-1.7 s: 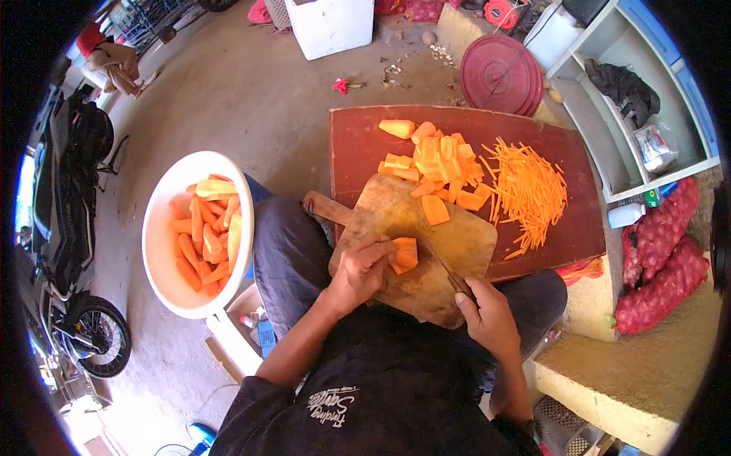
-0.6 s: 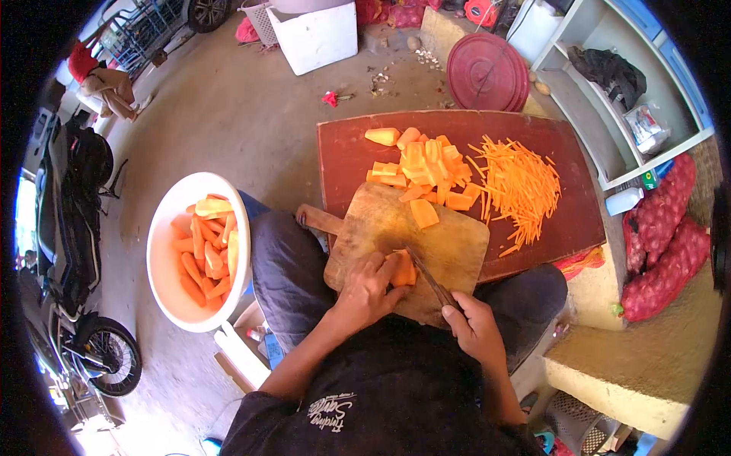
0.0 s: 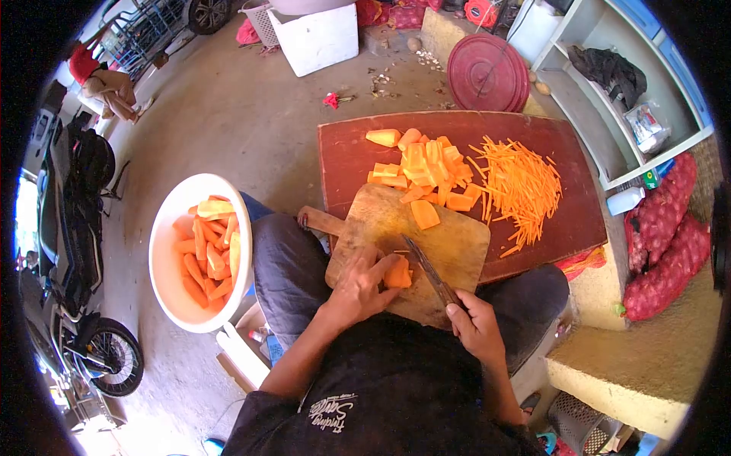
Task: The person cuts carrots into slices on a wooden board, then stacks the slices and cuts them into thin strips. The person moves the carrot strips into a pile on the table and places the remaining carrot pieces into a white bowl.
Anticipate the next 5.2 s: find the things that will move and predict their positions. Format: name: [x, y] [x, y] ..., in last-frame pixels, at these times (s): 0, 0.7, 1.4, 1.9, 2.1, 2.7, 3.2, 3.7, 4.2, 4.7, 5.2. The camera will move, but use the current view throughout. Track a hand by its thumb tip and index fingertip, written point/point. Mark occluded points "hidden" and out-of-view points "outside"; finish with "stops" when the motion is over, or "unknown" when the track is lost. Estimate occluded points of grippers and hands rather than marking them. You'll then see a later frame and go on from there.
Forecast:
kitchen knife: [429, 271] [434, 275] [426, 285] [448, 275] [455, 272] [446, 292] [462, 267] [448, 266] [435, 257] [427, 247] [418, 240]
stack of carrot slices: [396, 272] [385, 267] [384, 231] [412, 236] [411, 234] [406, 252] [405, 251] [412, 239] hidden hidden hidden
flat carrot slice: [425, 214] [425, 214] [425, 214] [425, 214] [425, 214] [421, 236] [414, 230] [412, 233] hidden hidden hidden
left hand: [394, 288]/[397, 255] [385, 280]/[380, 244] [389, 248]/[377, 212] [409, 255]/[406, 216] [407, 254]/[404, 219] [403, 272]/[401, 244] [414, 260]/[410, 232] [416, 258]/[420, 239] [415, 260]/[420, 241] [414, 259]/[421, 246] [409, 264]/[413, 252]
right hand: [448, 307]/[444, 300] [447, 311]/[443, 302] [431, 308]/[427, 294] [464, 312]/[455, 302] [470, 309]/[463, 298] [461, 322]/[457, 312] [474, 302]/[468, 290] [456, 299]/[457, 281] [444, 293]/[447, 272] [441, 284]/[444, 266] [430, 277]/[435, 263]

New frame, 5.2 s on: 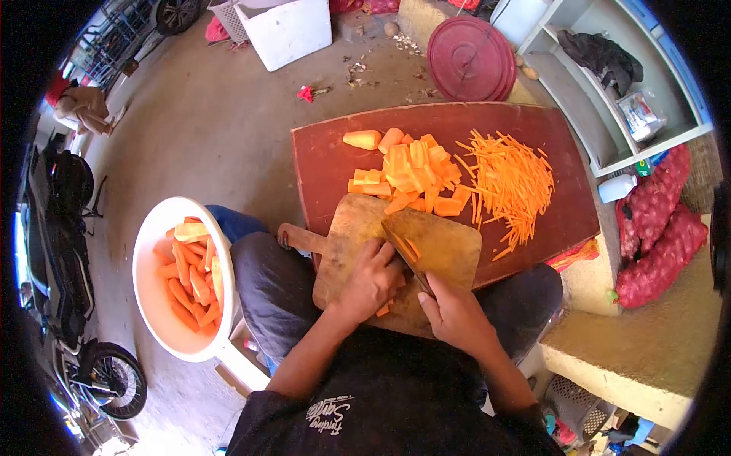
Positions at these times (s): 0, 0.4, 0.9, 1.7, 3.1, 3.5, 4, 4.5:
kitchen knife: [407, 258] [407, 260] [399, 257] [406, 276] [411, 273] [445, 261] [410, 291] [409, 295]
left hand: [398, 281]/[401, 268] [395, 279]/[399, 262] [395, 285]/[400, 272] [392, 281]/[397, 267] [385, 269]/[386, 264] [387, 269]/[387, 264] [390, 289]/[391, 278] [388, 297]/[392, 278]
right hand: [421, 296]/[426, 280] [424, 297]/[427, 281] [415, 296]/[418, 276] [420, 310]/[421, 287] [431, 310]/[430, 298] [460, 295]/[460, 282] [419, 328]/[426, 309] [418, 327]/[422, 307]

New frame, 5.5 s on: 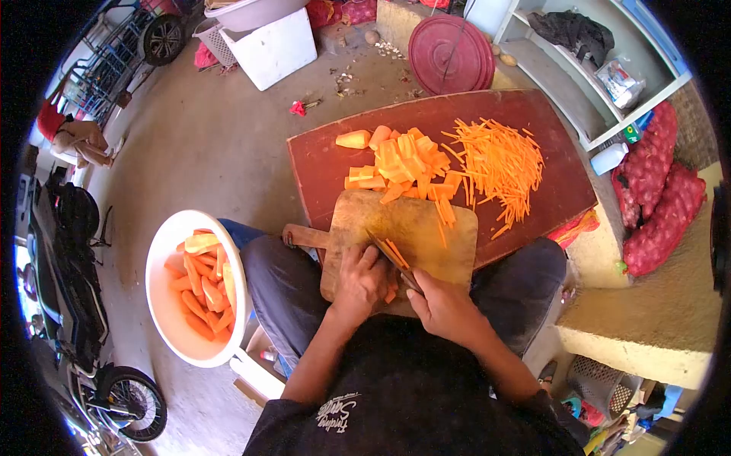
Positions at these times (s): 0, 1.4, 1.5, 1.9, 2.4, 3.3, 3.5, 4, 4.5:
kitchen knife: [394, 260] [418, 268] [423, 269] [425, 269] [432, 269] [413, 261] [401, 252] [410, 265] [405, 264]
left hand: [391, 273]/[391, 260] [397, 268]/[397, 254] [397, 267]/[398, 253] [393, 268]/[397, 251] [383, 266]/[392, 243] [393, 279]/[395, 260] [394, 278]/[395, 262] [391, 277]/[391, 262] [388, 277]/[387, 262]
right hand: [413, 295]/[414, 279] [436, 304]/[438, 287] [440, 300]/[443, 283] [444, 306]/[447, 289] [451, 303]/[452, 287] [434, 293]/[434, 275] [426, 289]/[428, 273] [430, 294]/[433, 279] [422, 292]/[424, 277]

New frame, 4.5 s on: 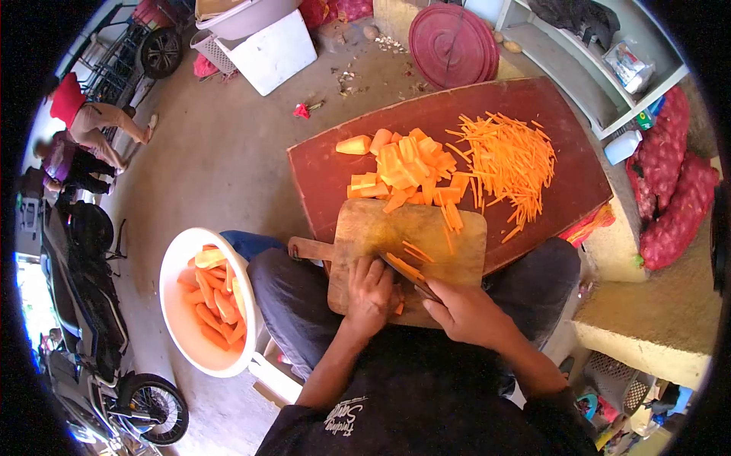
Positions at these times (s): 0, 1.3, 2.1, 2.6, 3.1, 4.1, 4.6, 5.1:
kitchen knife: [409, 277] [427, 266] [482, 198] [485, 180] [513, 203] [486, 194] [454, 242] [420, 288]
small bunch of carrot strips: [411, 260] [413, 257] [468, 193] hidden hidden hidden hidden hidden
left hand: [394, 288]/[392, 274] [389, 277]/[389, 268] [391, 275]/[391, 268] [425, 229]/[421, 216] [484, 169]/[484, 147] [369, 287]/[370, 267] [367, 287]/[374, 274] [354, 283]/[354, 267]
right hand: [426, 306]/[429, 289] [445, 298]/[451, 291] [502, 227]/[502, 221] [496, 224]/[501, 200] [510, 232]/[513, 210] [505, 224]/[507, 202] [479, 274]/[480, 248] [455, 312]/[452, 292]

